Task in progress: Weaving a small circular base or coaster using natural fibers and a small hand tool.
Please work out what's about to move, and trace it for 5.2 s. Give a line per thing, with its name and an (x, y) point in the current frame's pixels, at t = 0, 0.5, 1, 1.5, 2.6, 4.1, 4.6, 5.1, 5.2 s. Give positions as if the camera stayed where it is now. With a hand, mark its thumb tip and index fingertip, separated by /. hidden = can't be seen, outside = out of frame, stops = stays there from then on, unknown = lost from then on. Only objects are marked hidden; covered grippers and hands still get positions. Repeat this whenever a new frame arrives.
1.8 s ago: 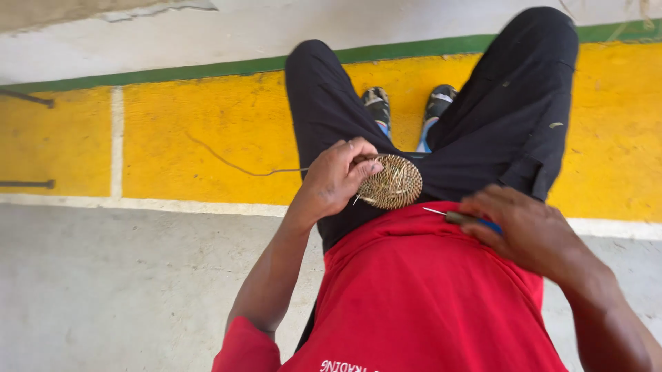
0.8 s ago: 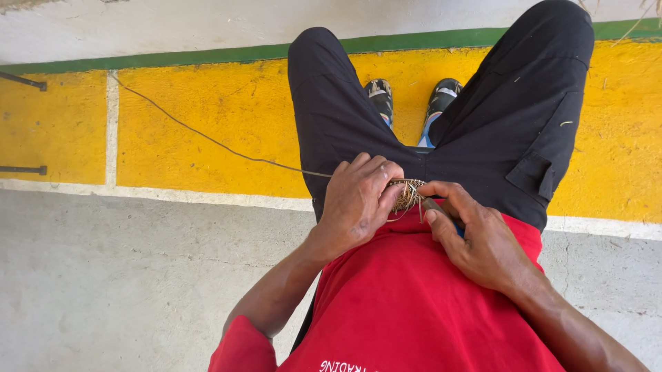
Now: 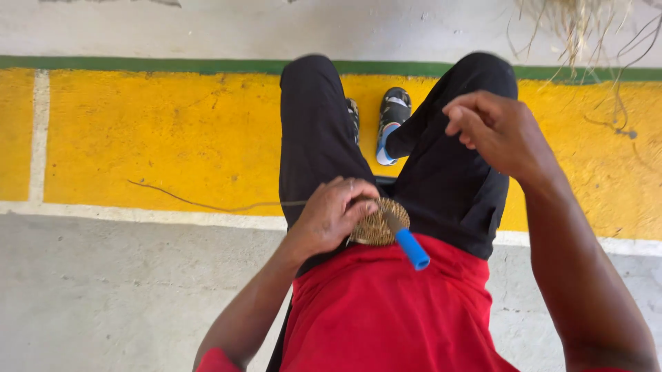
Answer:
round woven fiber coaster: (379, 221) (368, 212) (371, 216) (375, 219) (376, 220) (363, 208) (367, 144) stops
small wooden-handled knife: hidden outside outside outside outside outside (497, 79) (469, 161) (488, 187)
long pale fiber strand: hidden hidden hidden hidden hidden (469, 17) (429, 75) (357, 84) (356, 89)
left hand: (375, 206)/(375, 200) (357, 198)/(360, 195) (362, 204)/(367, 195) (367, 203)/(369, 197) (366, 203)/(367, 196) (356, 190)/(359, 181) (380, 109)/(382, 110) (319, 32)/(332, 43) (302, 25)/(316, 38)
right hand: (456, 108)/(450, 110) outside outside outside outside (493, 20)/(492, 28) (466, 111)/(466, 113) (452, 177)/(455, 180) (470, 201)/(474, 201)

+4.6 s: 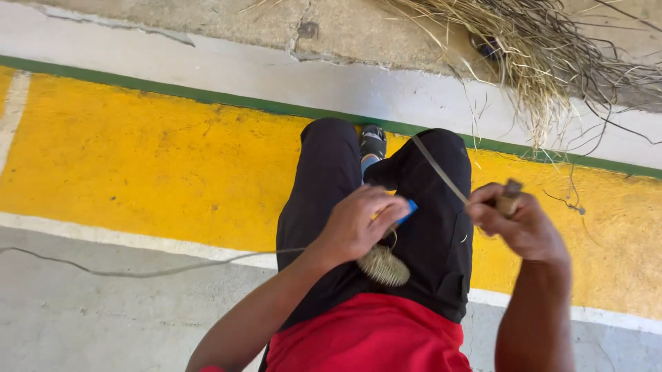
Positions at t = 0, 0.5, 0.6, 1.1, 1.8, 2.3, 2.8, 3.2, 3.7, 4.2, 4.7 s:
round woven fiber coaster: (383, 266) (383, 266) (383, 266) (383, 266) (383, 266) (383, 266) (383, 266) (383, 266) (383, 266) (383, 266) (394, 249)
small wooden-handled knife: (508, 198) (478, 263) (488, 283) (483, 287) (422, 229) (420, 131) (418, 68) (405, 20) (401, 12) hidden hidden
long pale fiber strand: (441, 172) (377, 172) (374, 174) (378, 214) (370, 306) (371, 309) (359, 290) (329, 268) (341, 280) (377, 296) (541, 279)
left hand: (404, 209)/(402, 205) (353, 129)/(360, 136) (337, 120)/(346, 129) (341, 130)/(351, 134) (401, 235)/(395, 236) (389, 254)/(383, 259) (369, 200)/(371, 206) (349, 204)/(355, 210) (349, 200)/(355, 210) (363, 206)/(373, 219) (372, 228)/(362, 221)
right hand: (473, 211)/(472, 212) (455, 267)/(457, 268) (467, 287)/(469, 285) (476, 299)/(473, 287) (420, 228)/(414, 203) (537, 167)/(529, 183) (417, 72)/(414, 60) (402, 25)/(403, 24) (383, 163)/(363, 150) (427, 216)/(422, 209) (550, 130)/(545, 130)

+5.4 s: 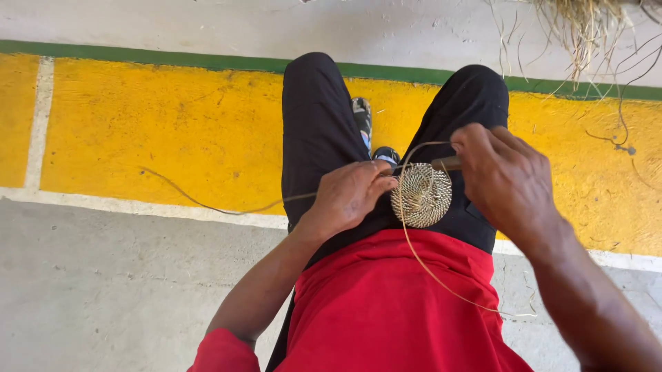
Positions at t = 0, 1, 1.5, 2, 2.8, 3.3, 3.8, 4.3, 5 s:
round woven fiber coaster: (421, 195) (400, 196) (396, 204) (394, 218) (391, 218) (378, 222) (379, 232) (377, 233) (374, 236)
blue-handled awl: (455, 163) (447, 238) (434, 234) (438, 236) (434, 225) (437, 228) stops
long pale fiber strand: (424, 266) (458, 325) (436, 325) (535, 290) (458, 316) (423, 319) (424, 352) (438, 341) (441, 344)
left hand: (395, 182)/(387, 170) (396, 177)/(392, 176) (388, 186)/(396, 184) (394, 202)/(394, 194) (385, 207)/(387, 202) (379, 214)/(378, 209) (373, 253)/(351, 239) (356, 230)/(361, 224) (346, 214)/(342, 209)
right hand: (459, 147)/(464, 145) (459, 238)/(460, 236) (445, 251)/(439, 242) (432, 218)/(439, 210) (406, 226)/(417, 217) (394, 228)/(392, 220) (399, 251)/(406, 242) (402, 245)/(397, 232) (406, 252)/(387, 231)

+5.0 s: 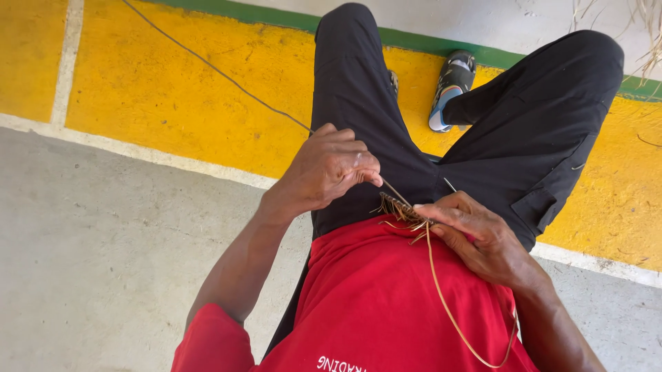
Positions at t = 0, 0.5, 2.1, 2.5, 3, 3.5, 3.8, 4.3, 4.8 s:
round woven fiber coaster: (403, 212) (419, 205) (416, 199) (417, 196) (417, 197) (422, 193) (425, 188) (424, 192) (421, 193)
long pale fiber strand: (460, 333) (462, 320) (564, 116) (528, 139) (524, 113) (493, 88) (579, 44) (561, 55) (581, 107)
left hand: (376, 185)/(372, 179) (424, 193)/(419, 190) (433, 197)/(429, 185) (428, 184)/(425, 179) (428, 183)/(428, 181) (433, 185)/(432, 177) (435, 184)/(436, 172) (435, 190)/(435, 174) (431, 192)/(444, 161)
right hand: (434, 234)/(418, 209) (443, 181)/(431, 183) (496, 162)/(504, 131) (441, 153)/(443, 150) (657, 20)/(655, 35) (655, 134)/outside (456, 187)/(467, 180) (471, 199)/(484, 195) (441, 193)/(445, 183)

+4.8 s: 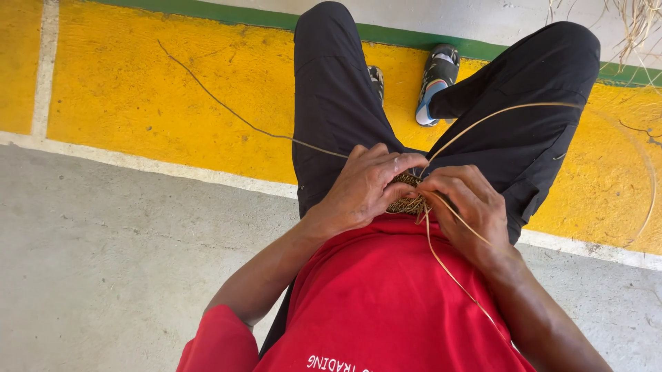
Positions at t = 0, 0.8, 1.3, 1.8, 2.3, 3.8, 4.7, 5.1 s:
round woven fiber coaster: (405, 194) (411, 199) (416, 204) (415, 204) (415, 205) (416, 192) (414, 199) (415, 200)
long pale fiber strand: (553, 104) (393, 55) (328, 79) (327, 40) (345, 133) (494, 74) (499, 86) (501, 89)
left hand: (415, 193)/(426, 162) (414, 182)/(417, 179) (419, 190)/(416, 188) (419, 188)/(416, 186) (419, 191)/(425, 186) (416, 179)/(435, 174) (423, 178)/(418, 173) (422, 179)/(416, 176)
right hand: (425, 194)/(428, 183) (439, 142)/(443, 134) (435, 150)/(437, 170) (473, 83)/(467, 118) (504, 164)/(481, 157) (571, 22)/(589, 33) (442, 191)/(442, 186) (439, 190)/(441, 184)

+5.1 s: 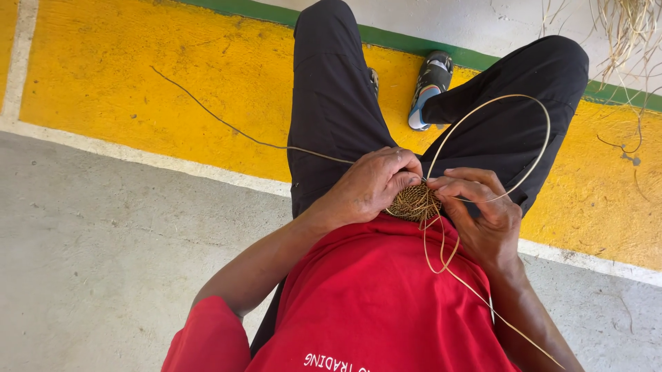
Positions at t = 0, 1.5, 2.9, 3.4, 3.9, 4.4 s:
round woven fiber coaster: (414, 202) (425, 211) (424, 206) (426, 214) (417, 207) (409, 211)
long pale fiber strand: (504, 96) (458, 233) (491, 316) (323, 294) (419, 294) (483, 105)
left hand: (422, 181)/(416, 178) (427, 194)/(425, 193) (427, 191)/(431, 190) (428, 202)/(430, 189) (416, 193)/(418, 190) (417, 200)/(414, 197)
right hand: (438, 193)/(440, 187) (433, 169)/(430, 176) (558, 177)/(540, 190) (435, 196)/(423, 197) (446, 161)/(435, 159) (598, 11)/(578, 37)

